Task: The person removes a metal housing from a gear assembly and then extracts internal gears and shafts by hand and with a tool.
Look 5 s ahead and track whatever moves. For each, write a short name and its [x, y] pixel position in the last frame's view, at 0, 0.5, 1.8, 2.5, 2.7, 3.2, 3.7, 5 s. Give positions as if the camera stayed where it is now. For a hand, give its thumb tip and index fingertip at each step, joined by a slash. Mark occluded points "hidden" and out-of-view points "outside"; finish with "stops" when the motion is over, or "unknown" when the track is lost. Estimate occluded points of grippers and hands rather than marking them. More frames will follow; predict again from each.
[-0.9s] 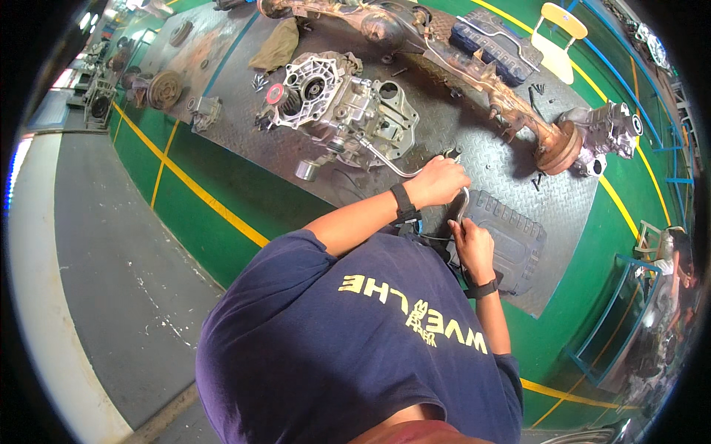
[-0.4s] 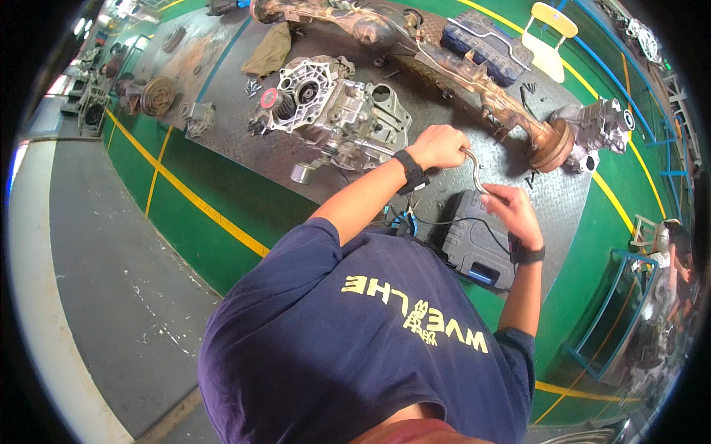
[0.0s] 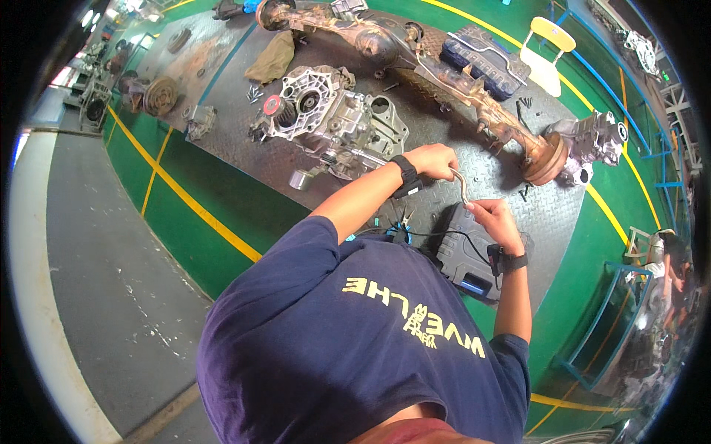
chrome speed handle crank wrench: [430, 163] [423, 183] [441, 175] [420, 187] [410, 221] [411, 216] [411, 217] [434, 183]
left hand: [451, 178]/[450, 173] [450, 209]/[441, 198] [458, 181]/[455, 178] [444, 201]/[442, 195] [428, 234]/[428, 228] [430, 236]/[426, 229] [433, 243]/[428, 232] [456, 190]/[451, 187]
right hand: [469, 206]/[468, 212] [473, 203]/[477, 204] [468, 224]/[479, 227] [470, 238]/[477, 237] [475, 227]/[480, 231] [475, 228]/[475, 230] [479, 224]/[478, 233] [490, 217]/[495, 239]

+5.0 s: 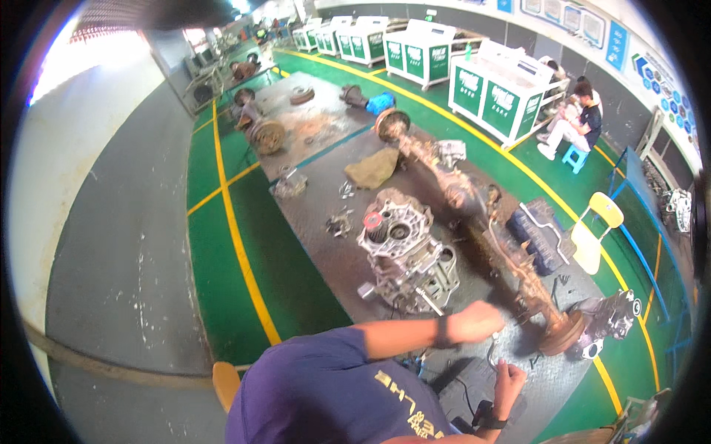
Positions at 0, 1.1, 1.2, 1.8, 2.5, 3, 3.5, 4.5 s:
chrome speed handle crank wrench: [469, 325] [446, 340] [449, 339] [474, 319] [487, 318] [493, 292] [503, 279] [491, 293]
left hand: [483, 335]/[480, 332] [453, 357]/[451, 357] [456, 354]/[454, 354] [472, 337]/[474, 336] [499, 326]/[504, 327] [502, 303]/[508, 302] [511, 291]/[515, 289] [504, 301]/[504, 299]
right hand: [502, 360]/[500, 378] [506, 342]/[508, 355] [506, 342]/[508, 355] [505, 349]/[507, 360] [499, 362]/[495, 371] [503, 339]/[498, 352] [516, 324]/[514, 335] [509, 328]/[511, 331]

